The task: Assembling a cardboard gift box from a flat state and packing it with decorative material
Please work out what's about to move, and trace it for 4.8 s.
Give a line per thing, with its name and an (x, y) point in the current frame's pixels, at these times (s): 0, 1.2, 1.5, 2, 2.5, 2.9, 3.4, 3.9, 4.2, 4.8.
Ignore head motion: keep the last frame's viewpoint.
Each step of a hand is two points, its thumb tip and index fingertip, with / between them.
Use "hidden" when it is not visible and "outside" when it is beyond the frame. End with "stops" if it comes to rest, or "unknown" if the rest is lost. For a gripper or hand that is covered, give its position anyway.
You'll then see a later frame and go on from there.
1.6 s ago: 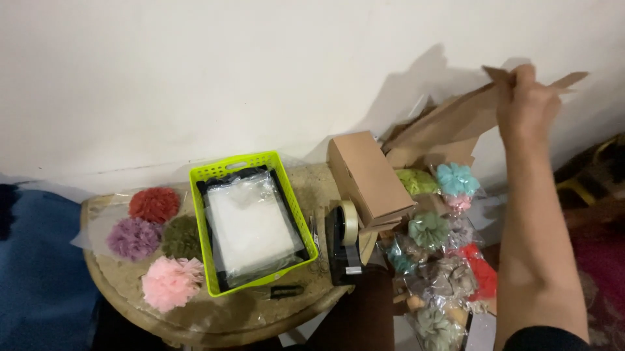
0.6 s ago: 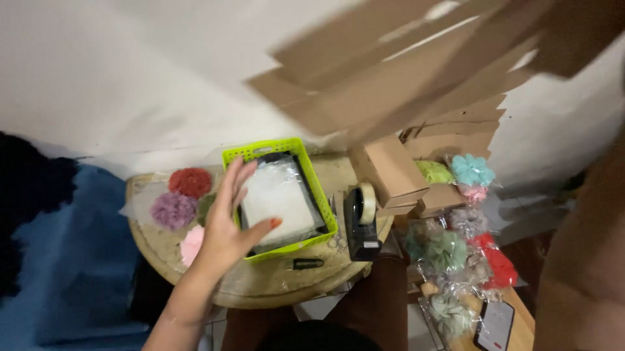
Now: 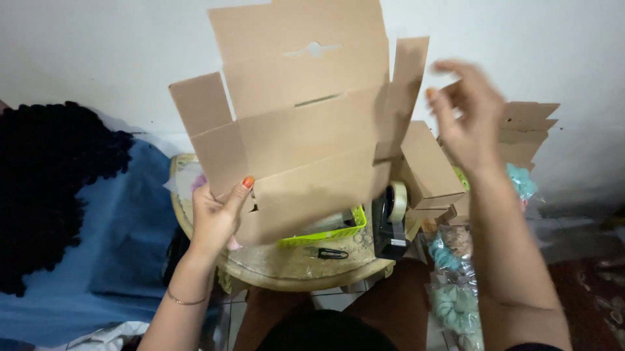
brown die-cut cardboard gift box: (303, 132) (343, 196) (341, 205) (334, 114) (327, 211) (317, 209) stops
sage green scrunchie in clear bag: (455, 306) (455, 306) (455, 306) (455, 306) (455, 306) (464, 301) (466, 300) (467, 290) (498, 260) (484, 210)
left hand: (256, 176)/(251, 172) (344, 218)/(340, 217) (331, 190)/(335, 192) (341, 222)/(342, 215) (260, 239)/(258, 208) (248, 241)/(238, 214) (244, 242)/(235, 217) (245, 241)/(236, 216) (248, 246)/(241, 217) (247, 247)/(241, 220)
right hand: (433, 88)/(434, 64) (418, 144)/(438, 80) (453, 143)/(411, 130) (512, 109)/(522, 88) (364, 303)/(354, 293) (470, 314)/(472, 287) (439, 322)/(422, 284) (445, 298)/(436, 282) (482, 274)/(469, 243) (484, 233)/(471, 198)

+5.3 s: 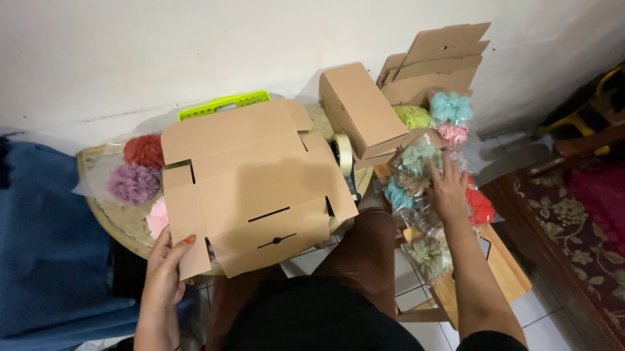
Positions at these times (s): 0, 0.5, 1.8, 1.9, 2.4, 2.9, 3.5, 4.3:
brown die-cut cardboard gift box: (258, 183) (257, 184) (248, 184) (247, 186) (243, 180) (237, 178) (241, 171) (241, 167)
sage green scrunchie in clear bag: (422, 159) (425, 144) (420, 150) stops
left hand: (191, 240)/(186, 217) (191, 240)/(186, 220) (170, 254)/(153, 217) (170, 263)/(170, 218) (176, 257)/(161, 223) (172, 246)/(164, 210) (211, 245)/(174, 201) (212, 229)/(177, 194)
right hand: (436, 190)/(427, 158) (436, 156)/(437, 150) (323, 218)/(297, 207) (317, 220)/(297, 209) (319, 207)/(306, 199) (310, 193)/(310, 203) (303, 173)/(294, 161) (300, 199)/(291, 186)

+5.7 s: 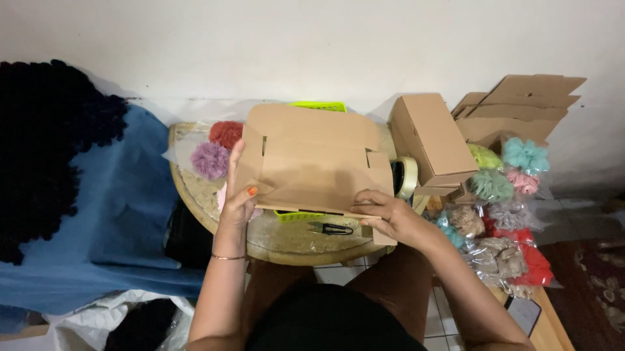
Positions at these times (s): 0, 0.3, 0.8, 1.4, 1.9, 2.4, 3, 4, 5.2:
brown die-cut cardboard gift box: (314, 166) (314, 164) (318, 166) (314, 171) (311, 177) (308, 186) (307, 179) stops
left hand: (251, 186)/(235, 141) (243, 177)/(239, 164) (276, 191)/(261, 165) (256, 185)/(239, 156) (251, 207)/(230, 186) (240, 215)/(219, 207) (237, 206)/(223, 200) (240, 206)/(225, 191) (240, 204)/(239, 167)
right hand: (360, 220)/(347, 208) (361, 215)/(348, 207) (408, 218)/(416, 195) (395, 229)/(387, 213) (382, 214)/(381, 211) (400, 202)/(410, 176) (376, 265)/(392, 178) (370, 241)/(375, 233) (362, 209)/(369, 207)

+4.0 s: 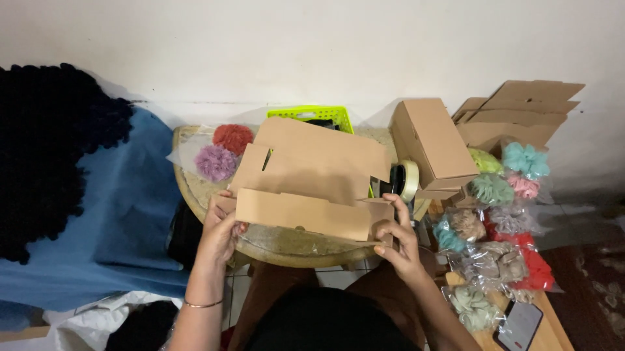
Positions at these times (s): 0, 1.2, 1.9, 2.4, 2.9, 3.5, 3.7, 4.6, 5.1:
brown die-cut cardboard gift box: (311, 183) (309, 187) (307, 193) (313, 189) (320, 171) (320, 172) (322, 173) (312, 173) (314, 173)
left hand: (244, 210)/(229, 195) (246, 208)/(245, 172) (270, 208)/(254, 144) (271, 178)/(254, 145) (290, 193)/(268, 148) (283, 218)/(266, 162) (282, 222)/(268, 168) (240, 185)/(263, 168) (260, 172)/(241, 149)
right hand: (374, 246)/(378, 238) (366, 214)/(373, 212) (380, 206)/(387, 207) (379, 236)/(393, 169) (378, 216)/(396, 172) (367, 212)/(390, 164) (379, 202)/(394, 148) (356, 196)/(355, 175) (355, 192)/(356, 178)

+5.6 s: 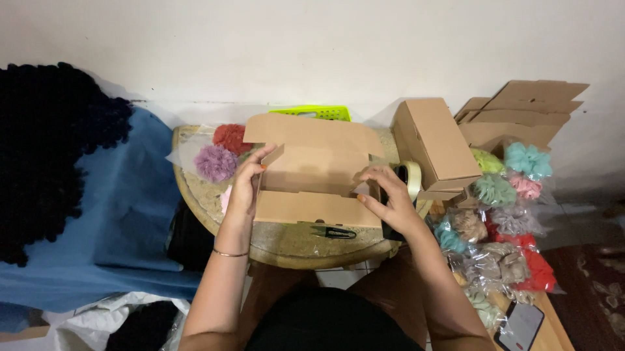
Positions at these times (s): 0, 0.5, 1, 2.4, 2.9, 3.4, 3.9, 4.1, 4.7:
brown die-cut cardboard gift box: (315, 174) (316, 168) (317, 170) (315, 182) (320, 186) (321, 185) (323, 181) (324, 183) (317, 190)
left hand: (261, 167)/(265, 144) (264, 160)/(257, 154) (260, 165)/(251, 151) (262, 156)/(264, 150) (260, 152)/(261, 145) (260, 153)/(260, 146) (265, 142)/(263, 139) (255, 137)/(261, 135) outside
right hand: (358, 193)/(358, 177) (357, 192)/(359, 177) (360, 188)/(360, 171) (399, 163)/(385, 163) (422, 212)/(420, 193) (403, 228)/(410, 209) (387, 210)/(396, 186) (383, 209)/(395, 184) (427, 214)/(438, 191)

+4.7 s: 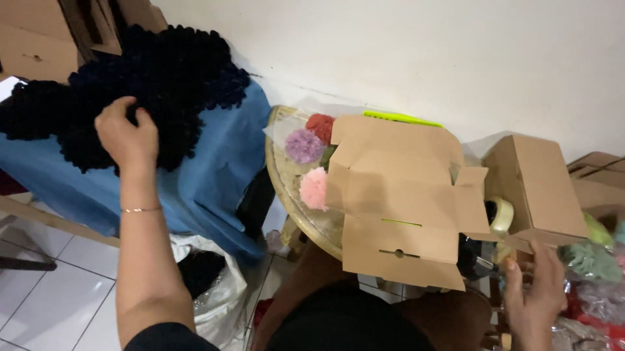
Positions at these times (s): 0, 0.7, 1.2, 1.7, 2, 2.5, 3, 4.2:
brown die-cut cardboard gift box: (402, 198) (402, 198) (402, 198) (402, 198) (402, 198) (403, 203) (408, 202) (409, 187)
large black ruffled scrunchie: (190, 59) (198, 58) (287, 48) (460, 179) (469, 177) (396, 194) (387, 194) (392, 195)
left hand: (141, 111)/(139, 99) (182, 57)/(173, 48) (285, 32)/(285, 10) (433, 164)/(466, 141) (307, 182)/(338, 154) (343, 244)/(329, 183) (356, 237)/(358, 186) (372, 224)/(365, 173)
right hand: (514, 263)/(535, 243) (506, 269)/(514, 255) (514, 231)/(533, 203) (492, 183)/(517, 139) (490, 182)/(508, 137) (410, 196)/(401, 172) (403, 197)/(394, 176) (412, 207)/(390, 167)

